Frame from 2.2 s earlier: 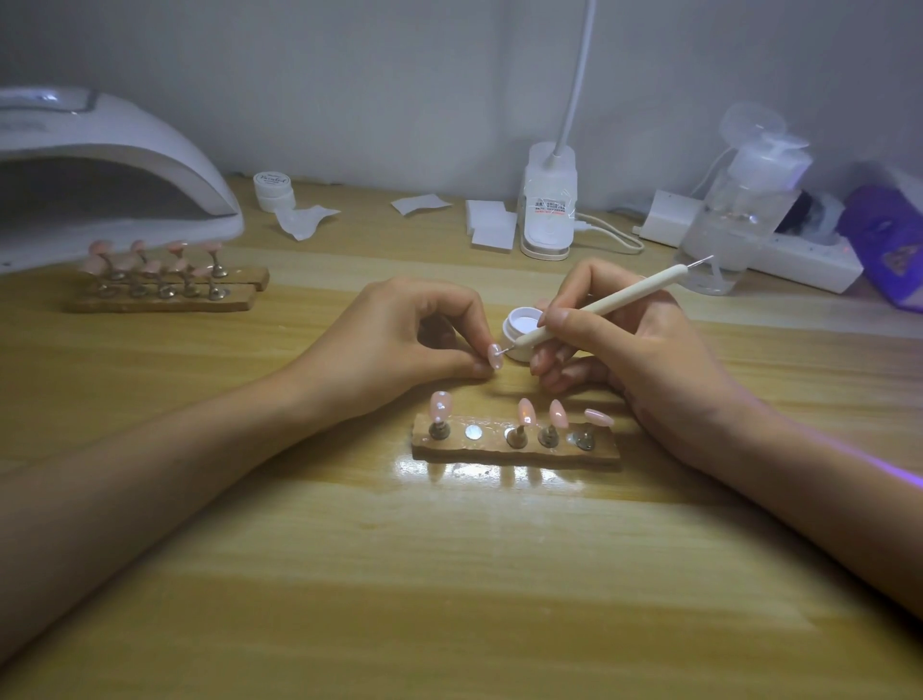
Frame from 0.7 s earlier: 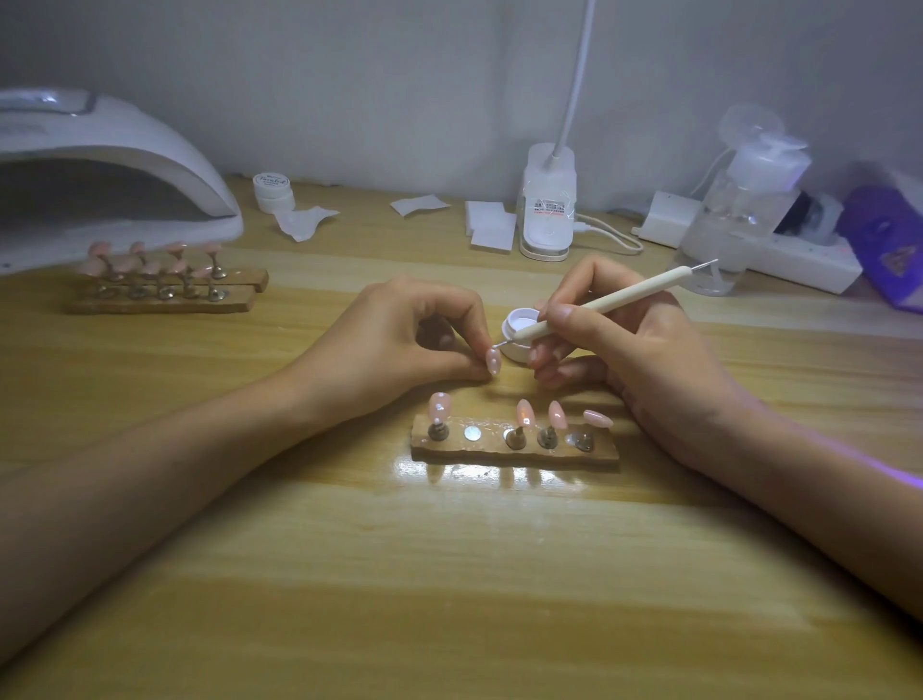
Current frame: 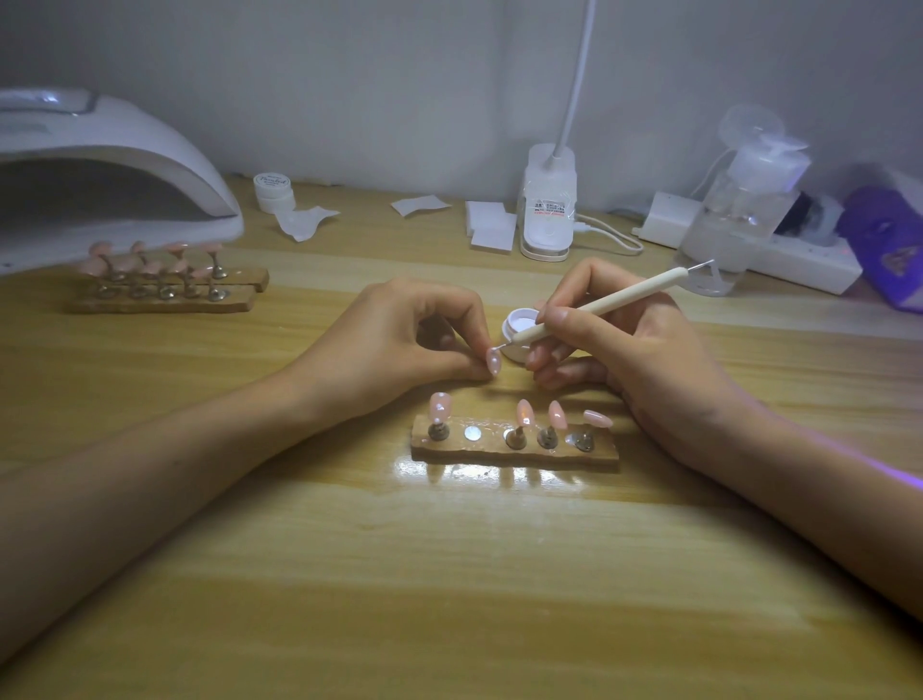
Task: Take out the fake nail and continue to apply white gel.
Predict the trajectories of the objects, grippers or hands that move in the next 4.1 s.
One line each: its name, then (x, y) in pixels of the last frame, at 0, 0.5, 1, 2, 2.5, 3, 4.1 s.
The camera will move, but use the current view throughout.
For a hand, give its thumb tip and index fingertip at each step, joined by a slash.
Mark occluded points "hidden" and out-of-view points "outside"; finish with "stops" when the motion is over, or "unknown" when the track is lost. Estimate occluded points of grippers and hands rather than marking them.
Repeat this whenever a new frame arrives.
white dotting pen: (603, 305) (613, 298) (614, 298) (604, 312) (607, 308) (622, 297) (640, 281)
pink fake nail on metal stand: (493, 362) (493, 361) (492, 360) (493, 357) (492, 358) (493, 352) (477, 412)
left hand: (498, 374)/(491, 367) (498, 377)/(491, 368) (496, 376)/(490, 367) (490, 377)/(487, 364) (491, 376)/(487, 365) (492, 373)/(490, 359) (483, 433)/(479, 429)
right hand: (536, 313)/(555, 327) (552, 300)/(568, 316) (552, 300)/(570, 318) (531, 329)/(554, 342) (541, 318)/(565, 335) (559, 299)/(580, 316) (587, 277)/(612, 297)

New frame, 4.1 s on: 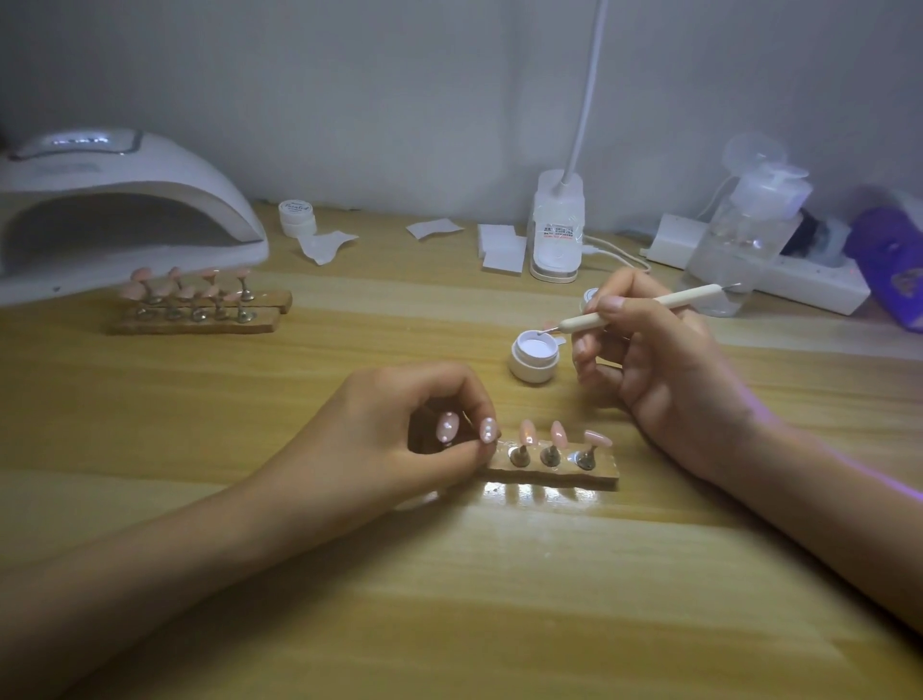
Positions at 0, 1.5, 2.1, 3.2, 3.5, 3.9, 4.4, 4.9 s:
white dotting pen: (642, 307) (668, 292) (626, 307) (653, 292) (655, 291) (626, 307) (621, 310) (643, 297)
pink fake nail on metal stand: (526, 434) (445, 276) (499, 341) (495, 365) (499, 374) (500, 382) stops
left hand: (493, 451)/(488, 447) (475, 299)/(482, 295) (505, 353)/(505, 351) (493, 381)/(498, 380) (498, 389)/(500, 384) (498, 398)/(503, 394) stops
right hand: (592, 303)/(614, 323) (618, 282)/(639, 299) (568, 311)/(596, 326) (598, 284)/(615, 306) (596, 286)/(614, 306) (569, 309)/(589, 323) (562, 316)/(584, 329) (587, 290)/(606, 311)

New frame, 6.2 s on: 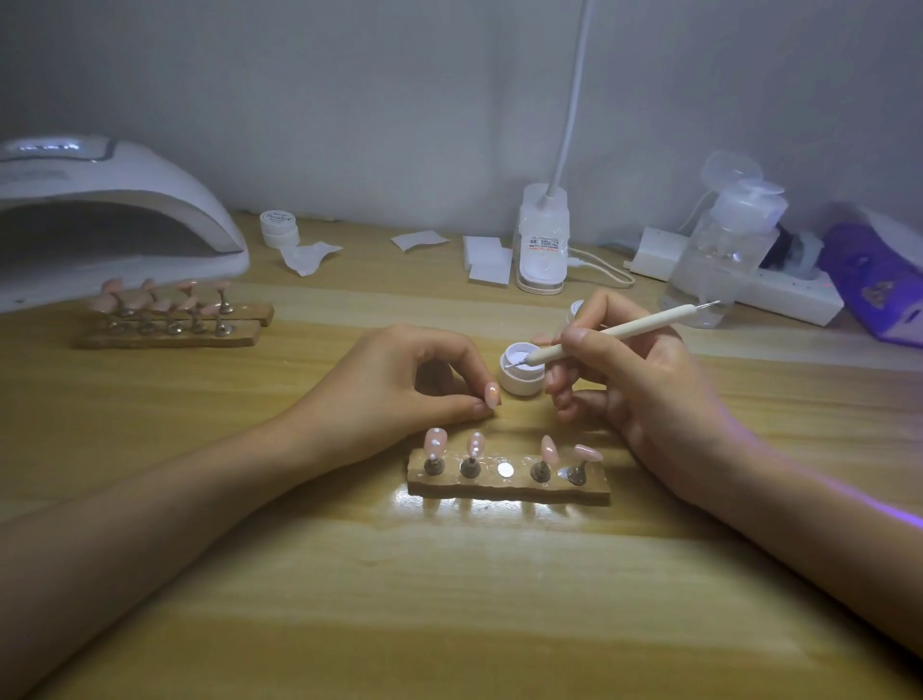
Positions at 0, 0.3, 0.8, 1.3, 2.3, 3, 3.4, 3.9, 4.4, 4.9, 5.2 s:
white dotting pen: (613, 333) (602, 339) (592, 345) (588, 346) (589, 346) (600, 340) (593, 347) stops
right hand: (558, 335)/(581, 358) (542, 341)/(572, 360) (539, 346)/(554, 365) (535, 349)/(550, 366) (536, 351)/(550, 365) (544, 336)/(563, 354) (534, 349)/(557, 367) (532, 357)/(549, 371) stops

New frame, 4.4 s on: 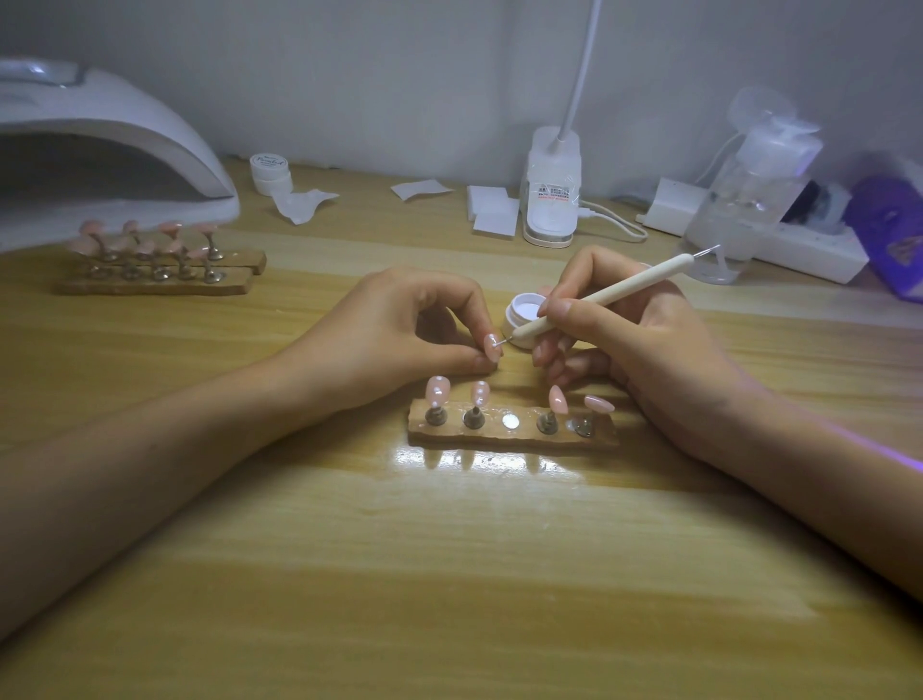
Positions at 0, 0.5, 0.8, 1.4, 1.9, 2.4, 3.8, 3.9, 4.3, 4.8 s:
white dotting pen: (606, 294) (606, 295) (607, 295) (614, 289) (674, 259) (645, 263) (639, 278) (628, 285) (614, 295) (613, 296)
right hand: (536, 304)/(560, 319) (535, 304)/(562, 321) (535, 305)/(559, 319) (547, 294)/(571, 313) (595, 251)/(617, 275) (576, 259)/(599, 284) (569, 279)/(591, 297) (557, 293)/(581, 313) (539, 303)/(559, 321) (539, 304)/(557, 322)

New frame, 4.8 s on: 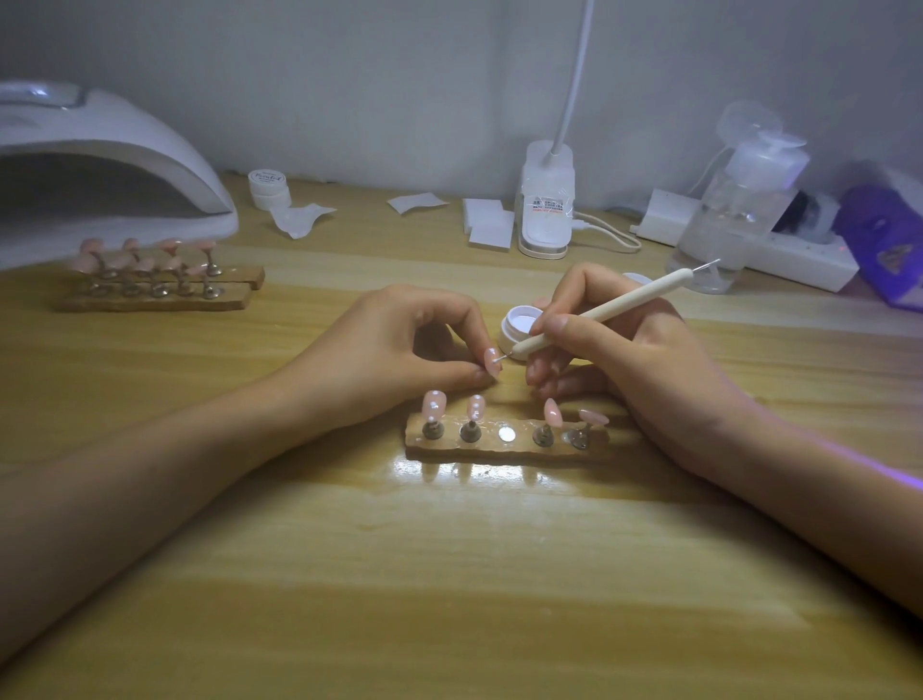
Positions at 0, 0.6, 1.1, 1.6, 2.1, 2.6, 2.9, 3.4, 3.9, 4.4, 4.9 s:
white dotting pen: (606, 310) (625, 301) (607, 308) (620, 301) (614, 307) (602, 315) (602, 315) (611, 312) (607, 310) (604, 310) (625, 300)
right hand: (533, 318)/(552, 337) (554, 303)/(573, 325) (540, 313)/(550, 334) (552, 297)/(568, 322) (542, 316)/(555, 337) (532, 329)/(549, 345) (531, 328)/(549, 345) (538, 321)/(555, 340) (537, 320)/(551, 338) (534, 320)/(549, 338) (554, 302)/(568, 326)

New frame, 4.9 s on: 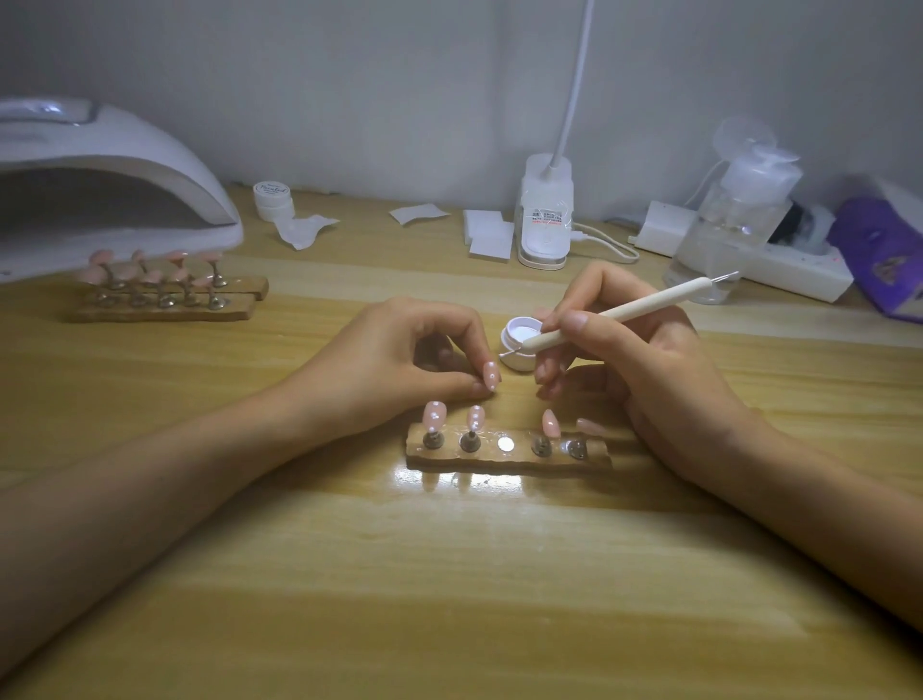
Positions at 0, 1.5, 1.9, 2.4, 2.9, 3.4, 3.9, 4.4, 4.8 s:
white dotting pen: (620, 313) (655, 289) (654, 286) (659, 285) (636, 285) (615, 292) (614, 293) (651, 273) (654, 274)
pink fake nail on metal stand: (490, 375) (506, 425) stops
pink fake nail on metal stand: (549, 426) (549, 426) (548, 425) (518, 362) (489, 301) (492, 336) (484, 324) (498, 350) (499, 369)
left hand: (488, 392)/(488, 388) (509, 441)/(504, 441) (547, 453)/(549, 433) (551, 444)/(550, 437) (521, 316)/(495, 311) (504, 341)/(495, 347) (484, 338)/(497, 341) (497, 364)/(499, 356) (490, 379)/(499, 375)
right hand: (551, 315)/(565, 338) (607, 275)/(620, 295) (613, 273)/(615, 290) (621, 272)/(623, 289) (575, 281)/(602, 303) (557, 298)/(582, 313) (555, 297)/(582, 314) (591, 266)/(604, 289) (596, 264)/(604, 288)

